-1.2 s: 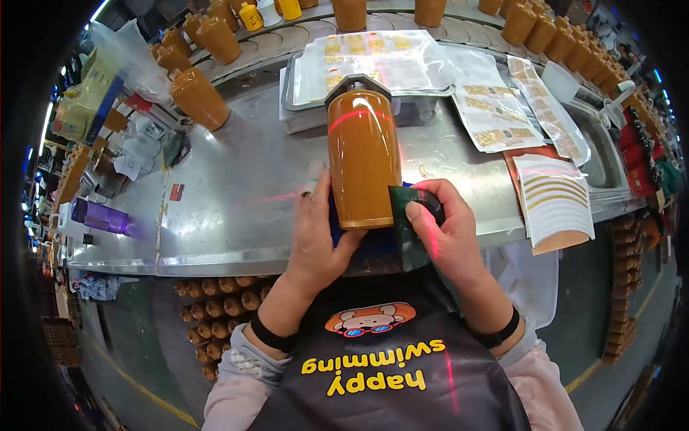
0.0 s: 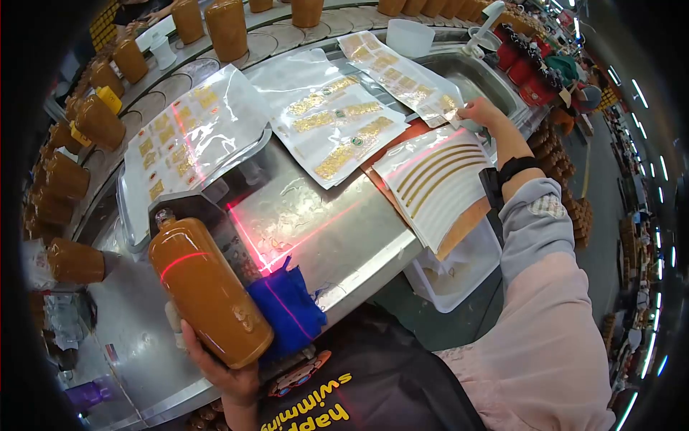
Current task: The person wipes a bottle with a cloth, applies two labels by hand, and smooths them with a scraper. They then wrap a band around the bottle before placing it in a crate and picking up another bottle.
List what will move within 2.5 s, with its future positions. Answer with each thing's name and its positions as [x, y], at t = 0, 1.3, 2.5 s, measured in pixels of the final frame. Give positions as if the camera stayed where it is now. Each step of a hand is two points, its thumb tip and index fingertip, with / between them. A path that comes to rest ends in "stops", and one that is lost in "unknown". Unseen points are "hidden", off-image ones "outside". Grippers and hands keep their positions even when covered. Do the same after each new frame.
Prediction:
left hand: [251, 348]/[181, 319] [255, 340]/[178, 313] [190, 291]/[158, 257]
right hand: [455, 114]/[462, 118] [356, 64]/[362, 61] [188, 260]/[177, 246]

